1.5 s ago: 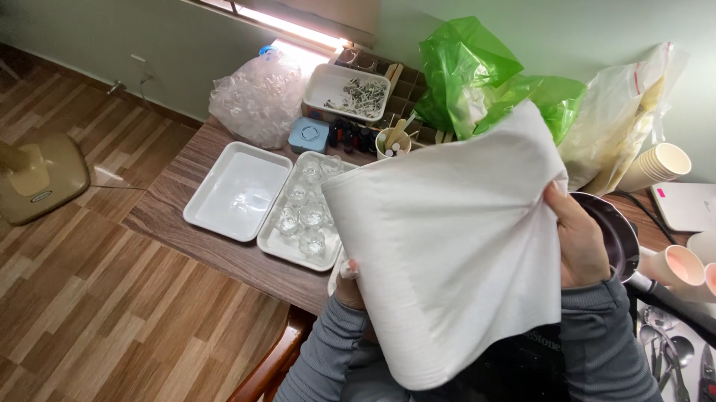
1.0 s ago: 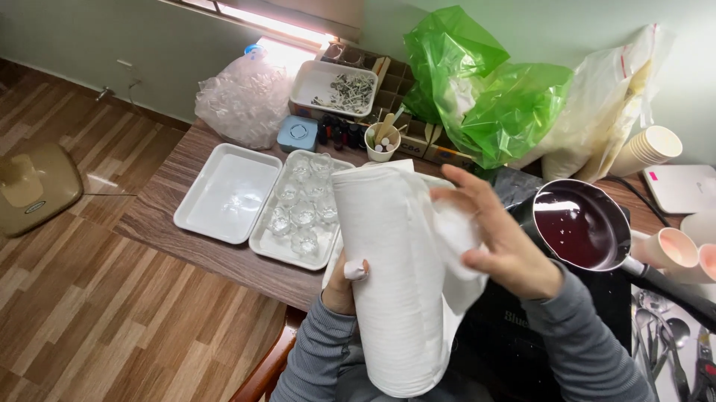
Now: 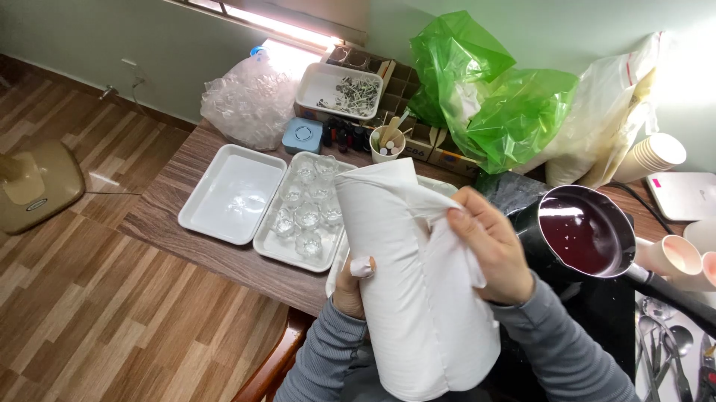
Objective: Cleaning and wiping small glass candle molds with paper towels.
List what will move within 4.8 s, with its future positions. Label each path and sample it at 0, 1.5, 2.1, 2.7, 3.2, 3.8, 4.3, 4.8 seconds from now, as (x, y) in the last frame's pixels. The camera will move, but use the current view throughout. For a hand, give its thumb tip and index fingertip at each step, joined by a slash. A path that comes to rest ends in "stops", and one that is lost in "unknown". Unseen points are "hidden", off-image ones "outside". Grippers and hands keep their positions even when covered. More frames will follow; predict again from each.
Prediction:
white paper towel roll: (397, 281) (385, 283) (347, 226) (303, 204) (234, 200) (358, 159) outside outside
white paper towel sheet: (456, 274) (474, 240) (428, 280) (443, 254) (482, 219) (406, 235) (363, 103) (322, 38)
left hand: (369, 263)/(404, 218) (353, 270)/(369, 222) (331, 220)/(316, 192) (287, 203)/(287, 188) (211, 204)/(221, 177) (342, 160)/(335, 125) (330, 59)/(281, 3) (292, 10)/outside
right hand: (461, 209)/(450, 218) (504, 158)/(486, 164) (411, 260)/(402, 250) (444, 212)/(443, 213) (470, 192)/(475, 170) (365, 214)/(364, 146) (333, 74)/outside (287, 14)/outside

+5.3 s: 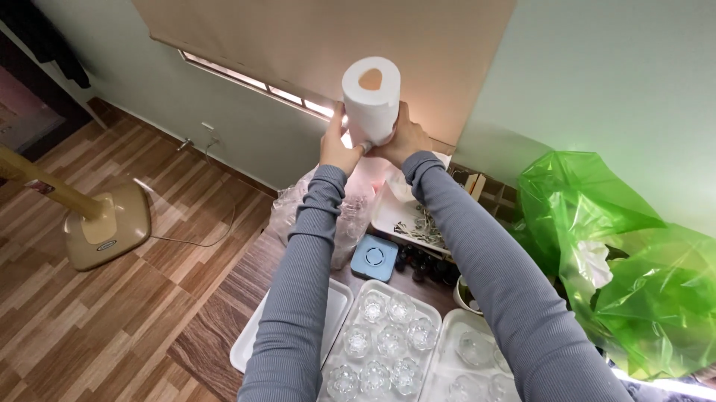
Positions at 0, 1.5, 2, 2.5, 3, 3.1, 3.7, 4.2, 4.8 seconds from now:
white paper towel roll: (370, 103) (388, 162) stops
white paper towel sheet: (403, 179) outside outside outside outside outside outside outside outside
left hand: (367, 143)/(338, 98) outside outside outside outside outside outside outside outside
right hand: (363, 155)/(395, 105) outside outside outside outside outside outside outside outside

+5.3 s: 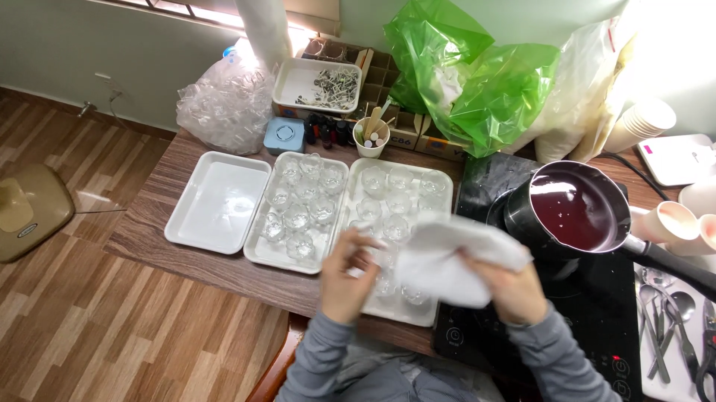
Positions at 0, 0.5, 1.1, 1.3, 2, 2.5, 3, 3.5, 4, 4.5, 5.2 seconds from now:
white paper towel sheet: (453, 260) (478, 214) (469, 212) (471, 210) (475, 212) (472, 210) (465, 212) (498, 213) (451, 245) (488, 225) (629, 191)
small glass candle mold: (395, 228) (395, 228) (395, 228) (395, 228) (398, 226) (398, 223) (386, 226) (401, 228) (422, 224) hidden hidden
left hand: (381, 260)/(369, 226) (394, 257)/(375, 219) (402, 243)/(388, 217) (401, 243)/(390, 217) (398, 240)/(389, 220) (415, 236)/(401, 208) (384, 203)/(386, 199) (433, 241)/(411, 203) (451, 236)/(449, 216) (477, 216)/(469, 184) (597, 173)/(611, 152)
right hand: (466, 261)/(461, 241) (484, 215)/(478, 202) (475, 215)/(470, 202) (478, 216)/(472, 206) (480, 216)/(474, 207) (480, 215)/(473, 204) (476, 219)/(472, 202) (516, 239)/(505, 216) (452, 266)/(447, 223) (474, 245)/(469, 215) (606, 202)/(613, 179)

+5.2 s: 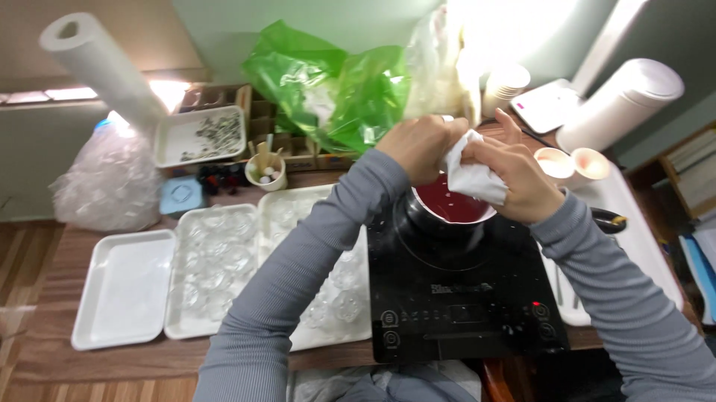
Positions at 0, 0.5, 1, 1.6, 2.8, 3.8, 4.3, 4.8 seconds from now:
white paper towel sheet: (472, 171) (482, 167) (475, 172) (503, 127) (471, 173) (477, 172) (458, 186) (464, 197)
small glass candle mold: hidden (457, 146) (448, 145) (423, 139) (442, 151) (444, 150) (436, 165) (427, 174)
left hand: (451, 158)/(454, 137) (452, 129)/(453, 126) (441, 131)/(441, 127) (427, 158)/(417, 125) (435, 148)/(437, 138) (452, 146)/(449, 130) (432, 139)/(445, 158) (432, 167)/(441, 158)
right hand: (458, 186)/(457, 163) (475, 187)/(471, 168) (499, 172)/(470, 157) (505, 132)/(501, 120) (466, 183)/(458, 160) (475, 185)/(457, 152) (455, 199)/(442, 179) (466, 204)/(451, 173)

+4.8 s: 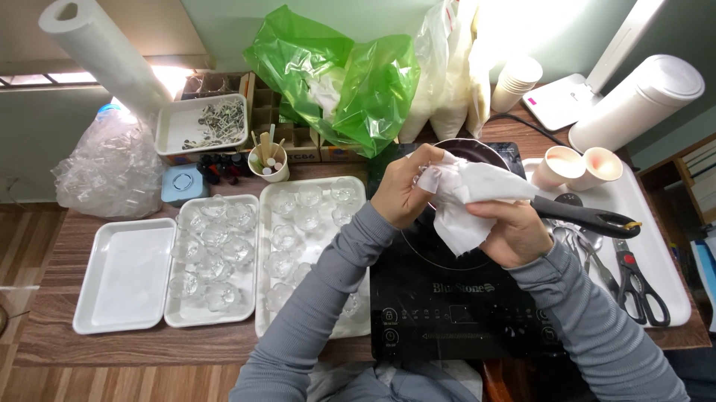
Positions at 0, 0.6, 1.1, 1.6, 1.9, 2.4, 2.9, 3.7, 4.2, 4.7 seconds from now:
white paper towel sheet: (470, 199) (470, 194) (464, 189) (465, 189) (472, 184) (489, 160) (531, 140) (499, 145) (511, 164) (453, 188)
small glass candle mold: (432, 174) (434, 172) (437, 165) (438, 167) (443, 162) (444, 144) (432, 147) (409, 149) (425, 166) (439, 160)
left hand: (437, 167)/(447, 158) (428, 168)/(440, 153) (425, 144)/(443, 157) (424, 151)/(437, 155) (428, 144)/(445, 148) (427, 119)/(452, 129) (411, 125)/(434, 128) (386, 129)/(408, 131) (410, 133)/(431, 156) (432, 130)/(448, 155)
right hand: (472, 206)/(458, 173) (470, 182)/(450, 164) (455, 177)/(450, 157) (452, 179)/(443, 158) (456, 178)/(447, 153) (468, 157)/(463, 141) (510, 147)/(512, 126) (475, 168)/(486, 122) (491, 161)/(488, 151) (457, 190)/(450, 171)

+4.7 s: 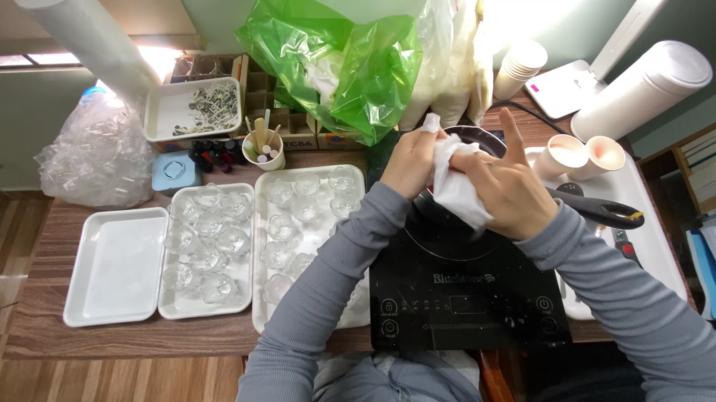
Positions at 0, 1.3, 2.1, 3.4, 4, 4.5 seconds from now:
white paper towel sheet: (456, 181) (511, 137) (506, 136) (478, 183) (509, 151) (497, 180)
small glass candle mold: (441, 151) (445, 127) (416, 150) (453, 154) (465, 140) (456, 153)
left hand: (434, 119)/(450, 145) (438, 94)/(440, 111) (404, 119)/(431, 133) (457, 155)/(465, 147) (466, 163)/(480, 120) (460, 158)/(469, 139)
right hand: (460, 183)/(454, 162) (514, 132)/(508, 105) (489, 152)/(498, 113) (470, 189)/(459, 174) (505, 160)/(493, 144) (494, 193)/(480, 183)

